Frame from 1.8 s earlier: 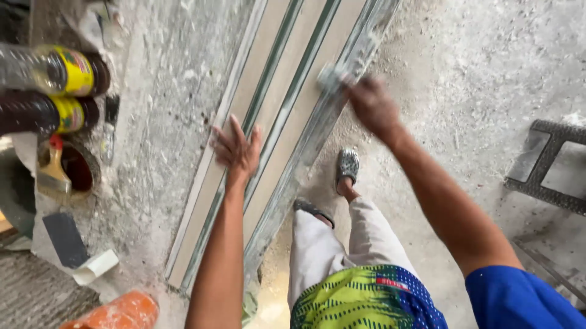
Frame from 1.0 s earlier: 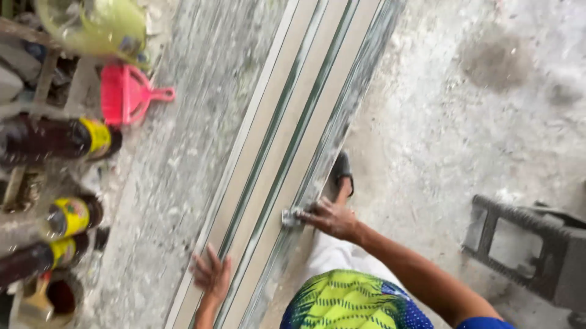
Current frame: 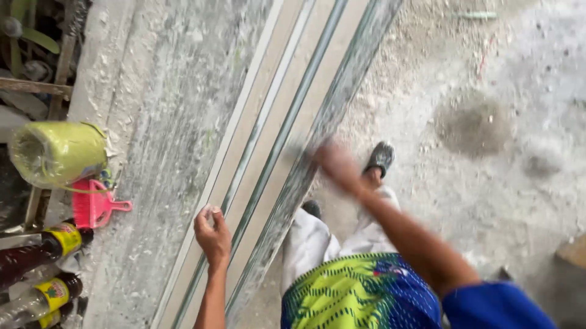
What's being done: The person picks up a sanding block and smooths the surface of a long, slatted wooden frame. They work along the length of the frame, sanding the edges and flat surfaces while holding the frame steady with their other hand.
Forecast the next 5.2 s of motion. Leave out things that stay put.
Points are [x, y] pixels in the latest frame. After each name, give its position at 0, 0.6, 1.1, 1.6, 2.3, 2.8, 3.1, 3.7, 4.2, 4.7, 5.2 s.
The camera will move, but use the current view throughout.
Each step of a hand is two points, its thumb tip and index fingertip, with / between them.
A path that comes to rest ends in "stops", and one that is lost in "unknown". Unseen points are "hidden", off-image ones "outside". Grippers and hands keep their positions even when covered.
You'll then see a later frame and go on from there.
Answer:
small grey sanding block: [302, 154] [300, 158] [344, 81] [366, 7] outside outside outside outside outside outside outside
left hand: [216, 209]/[208, 206] [258, 116]/[235, 121] [262, 116]/[237, 120] [264, 114]/[237, 119] [265, 130]/[237, 135] outside outside outside outside stops
right hand: [324, 159]/[308, 151] [324, 162]/[300, 161] [372, 86]/[368, 80] [390, 5]/[384, 11] outside outside outside outside outside outside outside

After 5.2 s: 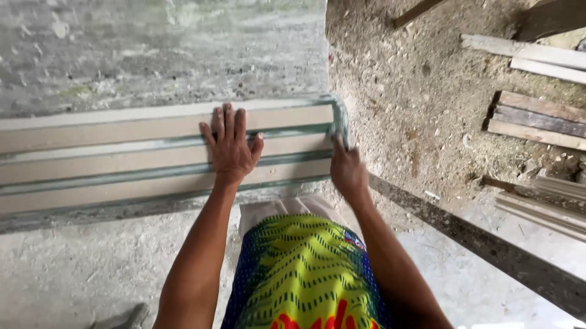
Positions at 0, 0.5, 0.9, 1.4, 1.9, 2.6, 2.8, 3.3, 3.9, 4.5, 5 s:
small grey sanding block: [339, 136] [336, 113] [335, 103] [335, 136] [333, 108] [297, 110] [311, 103] [285, 109] [229, 112] [270, 115] [263, 108]
left hand: [257, 139]/[239, 114] [255, 138]/[237, 114] [255, 139]/[236, 114] [247, 137]/[230, 113] [246, 133]/[227, 113] [216, 145]/[185, 153] [212, 145]/[182, 153] [220, 145]/[187, 152] stops
right hand: [338, 153]/[334, 135] [335, 122]/[331, 112] [339, 111]/[332, 98] [335, 143]/[333, 134] [347, 119]/[337, 109] [311, 119]/[299, 110] [322, 114]/[309, 104] [296, 113]/[280, 104] [242, 118]/[231, 110] [281, 118]/[268, 108] [271, 115]/[261, 104]

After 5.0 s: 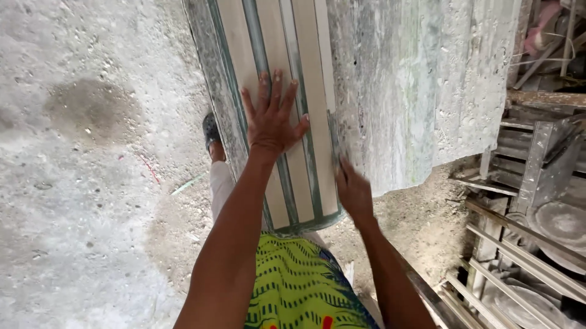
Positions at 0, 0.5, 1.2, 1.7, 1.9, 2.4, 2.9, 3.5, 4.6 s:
small grey sanding block: [342, 159] [334, 150] [326, 65] [322, 33] [331, 97] [332, 94] [331, 85] [330, 96] [318, 223]
left hand: [305, 117]/[293, 79] [306, 120]/[294, 82] [305, 120]/[294, 83] [304, 119]/[293, 82] [305, 118]/[294, 82] [305, 120]/[293, 83] [305, 118]/[293, 81] [305, 120]/[293, 85] [291, 115]/[288, 90]
right hand: [338, 169]/[342, 155] [330, 144]/[335, 128] [323, 72]/[326, 62] [319, 53]/[324, 41] [324, 101]/[328, 88] [328, 102]/[334, 85] [326, 98]/[332, 81] [321, 96]/[329, 81] [313, 228]/[321, 209]

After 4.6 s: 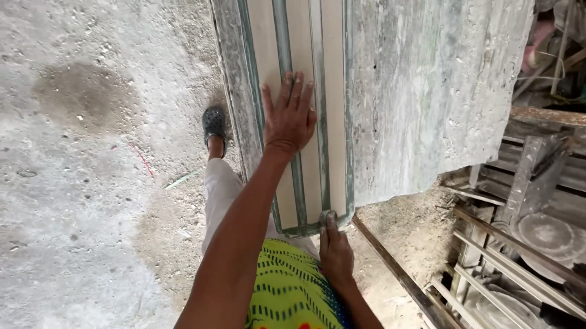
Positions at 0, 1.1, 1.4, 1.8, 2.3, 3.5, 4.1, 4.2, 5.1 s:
small grey sanding block: [329, 218] [326, 168] [320, 52] [315, 47] [322, 15] outside outside outside outside
left hand: [310, 107]/[309, 80] [307, 109]/[305, 86] [305, 105]/[300, 83] [294, 77]/[288, 54] outside outside outside outside outside
right hand: [323, 223]/[332, 204] [321, 182]/[328, 165] [317, 59]/[322, 45] [309, 56]/[317, 51] [317, 25]/[324, 23] outside outside outside outside

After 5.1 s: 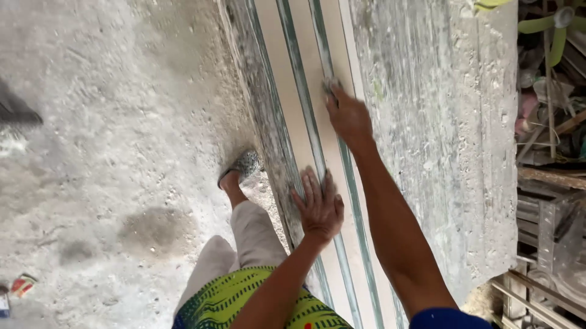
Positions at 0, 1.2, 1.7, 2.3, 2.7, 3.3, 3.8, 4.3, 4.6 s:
small grey sanding block: [331, 88] [349, 151] [332, 103] [329, 66] [312, 3] [323, 47] [324, 53] [361, 225] [356, 292]
left hand: [338, 195]/[326, 170] [294, 24]/outside [291, 24]/outside [291, 25]/outside [291, 25]/outside [292, 25]/outside [296, 25]/outside [297, 33]/[281, 1] [297, 44]/[276, 6]
right hand: [327, 97]/[333, 85] [343, 153]/[350, 142] [327, 113]/[335, 103] [320, 69]/[327, 60] [308, 18]/[315, 3] [314, 53]/[322, 41] [322, 65]/[325, 55] [354, 242]/[361, 231] [351, 306]/[357, 291]

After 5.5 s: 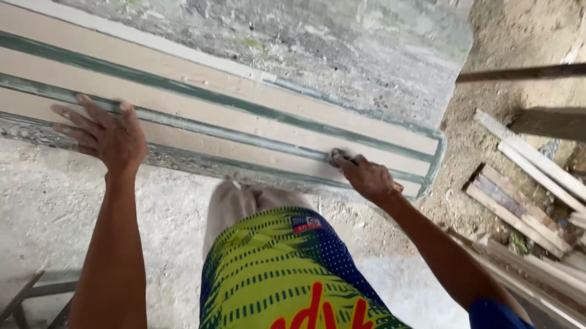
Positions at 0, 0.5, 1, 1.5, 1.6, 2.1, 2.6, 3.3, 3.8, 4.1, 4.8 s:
small grey sanding block: [339, 158] [324, 157] [271, 146] [240, 144] [200, 142] [171, 133] [173, 121] [98, 102] [22, 77] [62, 110] outside
left hand: [128, 106]/[80, 101] [237, 154]/[194, 151] [241, 165]/[197, 148] [239, 170]/[196, 153] [239, 173]/[196, 154] [234, 176]/[191, 159] [77, 117]/[58, 125] [69, 126]/[64, 127] outside outside outside
right hand: [352, 173]/[342, 161] [329, 170]/[322, 156] [289, 165]/[288, 154] [249, 156]/[242, 142] [214, 154]/[206, 139] [178, 143]/[178, 129] [182, 134]/[182, 119] [115, 115]/[114, 102] [31, 92]/[44, 75] [71, 123]/[64, 109] [8, 114]/outside

